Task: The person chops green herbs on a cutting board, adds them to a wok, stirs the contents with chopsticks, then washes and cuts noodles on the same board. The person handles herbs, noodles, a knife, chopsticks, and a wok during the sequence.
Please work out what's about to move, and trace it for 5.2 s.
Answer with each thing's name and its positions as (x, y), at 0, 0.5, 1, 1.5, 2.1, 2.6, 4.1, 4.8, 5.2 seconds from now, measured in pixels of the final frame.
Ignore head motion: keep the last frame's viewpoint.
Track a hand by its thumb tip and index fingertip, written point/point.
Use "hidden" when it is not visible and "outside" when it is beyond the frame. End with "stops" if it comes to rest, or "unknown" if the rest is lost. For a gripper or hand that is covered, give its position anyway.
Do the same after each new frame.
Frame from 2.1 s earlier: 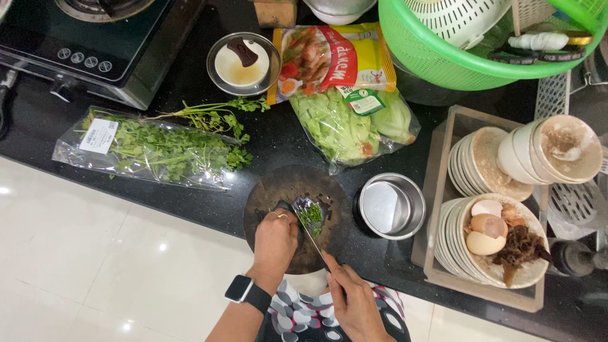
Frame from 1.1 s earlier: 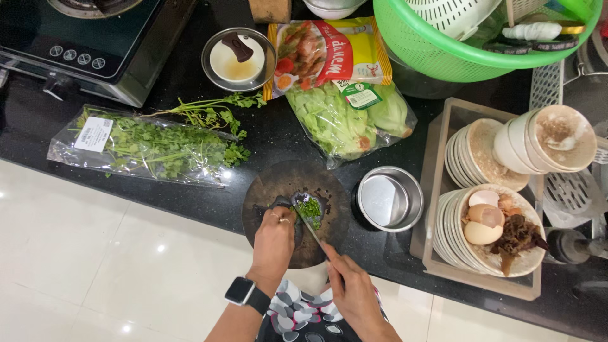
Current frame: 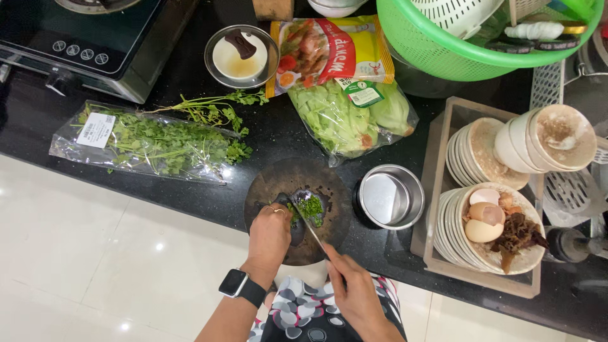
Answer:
kitchen knife with black handle: (318, 241) (317, 245) (316, 242) (314, 243) (306, 244) (304, 244) (300, 243) (315, 248) (340, 253)
left hand: (285, 218)/(290, 217) (285, 217)/(287, 217) (283, 224)/(289, 219) (284, 219)/(286, 218) (281, 222)/(284, 222) (276, 234)/(283, 225) (272, 228)/(273, 229) (277, 227)/(275, 227) (286, 239)/(315, 213)
right hand: (330, 267)/(327, 245) (328, 271)/(324, 248) (329, 268)/(324, 245) (325, 269)/(320, 245) (317, 263)/(312, 242) (314, 263)/(309, 241) (313, 272)/(307, 249) (318, 264)/(315, 245) (359, 265)/(341, 256)

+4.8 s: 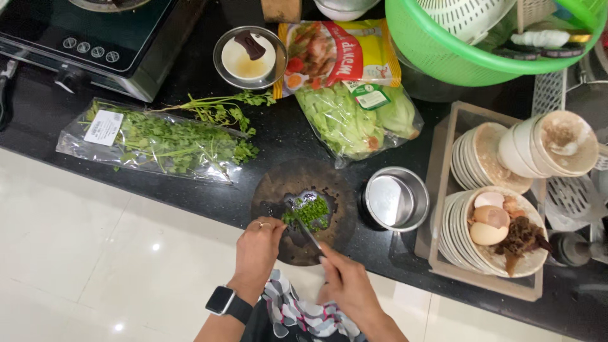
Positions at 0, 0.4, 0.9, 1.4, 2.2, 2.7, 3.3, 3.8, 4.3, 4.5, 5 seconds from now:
kitchen knife with black handle: (318, 247) (343, 252) (355, 247) (371, 248) (347, 240) (319, 245) (301, 252) (188, 222) outside outside outside
chopped green herbs: (307, 213) (307, 213) (307, 213) (309, 216) (309, 216) (300, 214) (287, 217) (134, 178) outside outside outside
left hand: (281, 227)/(279, 227) (290, 238)/(319, 213) (322, 253)/(350, 234) (277, 214)/(278, 201) (302, 237)/(275, 196) (301, 233)/(282, 194) (290, 231)/(282, 201) (119, 198)/(96, 153) outside outside outside
right hand: (322, 263)/(318, 244) (362, 263)/(344, 256) (367, 275)/(357, 249) (384, 263)/(377, 242) (356, 261)/(357, 239) (326, 268)/(330, 244) (309, 274)/(310, 251) (202, 242)/(203, 218) outside outside outside

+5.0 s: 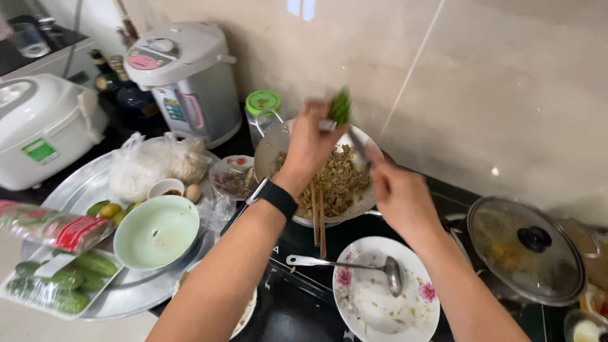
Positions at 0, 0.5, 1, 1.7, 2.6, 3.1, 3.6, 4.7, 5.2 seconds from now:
kitchen knife with black handle: (362, 152) (365, 175) (397, 184) outside outside outside hidden hidden hidden
chopped green herbs: (339, 107) (344, 143) (348, 173) (348, 173) (348, 173) (348, 173) (348, 173) (348, 173) hidden
pair of wooden chopsticks: (319, 219) (319, 219) (319, 219) (319, 219) (319, 219) (319, 219) (319, 219) (379, 170) (427, 171)
left hand: (343, 130)/(333, 113) (318, 180)/(358, 165) (331, 163)/(325, 162) (447, 233)/(444, 229) outside outside (331, 136)/(328, 135) (326, 160)/(318, 162) (331, 157)/(326, 156)
right hand: (371, 173)/(361, 142) (374, 181)/(368, 169) (401, 199)/(410, 171) outside outside outside (345, 253)/(344, 210) (378, 176)/(373, 174) (420, 174)/(414, 170)

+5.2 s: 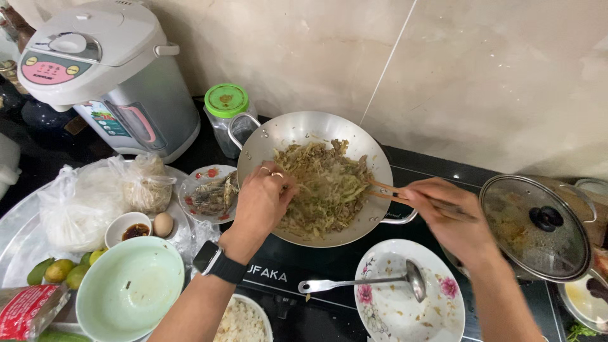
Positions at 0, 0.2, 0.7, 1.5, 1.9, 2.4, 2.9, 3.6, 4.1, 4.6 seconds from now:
pair of wooden chopsticks: (410, 198) (374, 213) (379, 204) (359, 227) (344, 177) (378, 169) (405, 189) (378, 208) (377, 206) (402, 187)
left hand: (297, 184)/(290, 182) (300, 180)/(289, 186) (292, 181)/(285, 176) (269, 177)/(271, 163) (272, 182)/(282, 163) (286, 188)/(284, 176) (283, 211)/(278, 208) (281, 211)/(276, 210) (279, 209)/(274, 206) (288, 215)/(283, 213)
right hand: (400, 194)/(392, 189) (374, 224)/(364, 215) (374, 212)/(366, 202) (353, 230)/(342, 219) (345, 182)/(338, 176) (372, 178)/(366, 171) (392, 189)/(386, 184) (382, 214)/(375, 204) (372, 217)/(364, 206) (389, 188)/(385, 182)

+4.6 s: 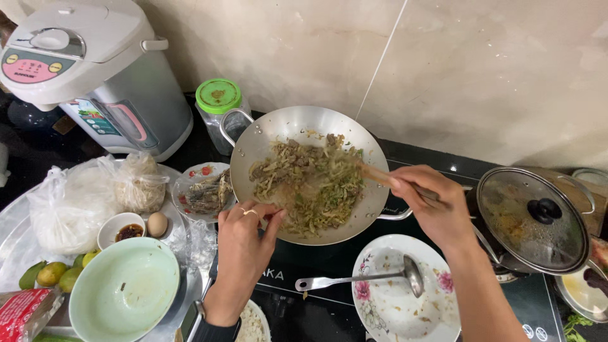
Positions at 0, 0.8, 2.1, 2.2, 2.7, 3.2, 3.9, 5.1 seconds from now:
pair of wooden chopsticks: (399, 184) (387, 216) (346, 215) (341, 206) (327, 205) (345, 179) (345, 224) (377, 222)
left hand: (283, 214)/(278, 212) (292, 209)/(287, 209) (278, 203)/(273, 201) (282, 204)/(273, 205) (264, 205)/(261, 201) (243, 206)/(238, 204) (254, 250)/(244, 256) outside
right hand: (386, 185)/(381, 179) (390, 223)/(383, 216) (346, 221)/(337, 210) (344, 214)/(333, 206) (323, 206)/(315, 200) (342, 184)/(335, 179) (350, 222)/(343, 216) (372, 216)/(371, 207)

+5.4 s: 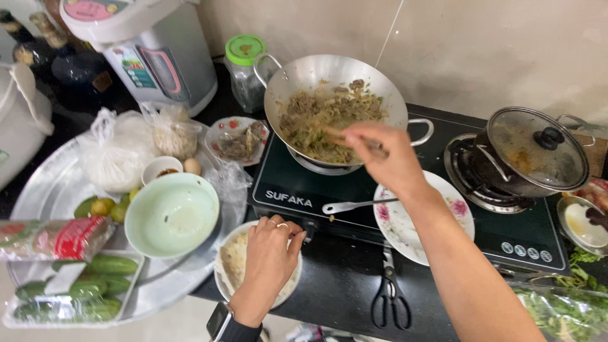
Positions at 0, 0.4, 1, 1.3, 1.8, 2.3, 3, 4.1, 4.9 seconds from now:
pair of wooden chopsticks: (350, 138) (358, 151) (339, 153) (339, 153) (339, 153) (339, 153) hidden hidden hidden
left hand: (302, 234)/(298, 234) (283, 211)/(282, 212) (292, 215)/(292, 214) (292, 222)/(292, 221) (290, 228)/(290, 227) (293, 234)/(292, 231) (522, 333)/(506, 326) outside outside
right hand: (352, 143)/(348, 137) (352, 152)/(353, 144) (369, 215)/(371, 210) (305, 240)/(321, 239) (321, 236)/(316, 237) (316, 243)/(307, 247) outside outside outside

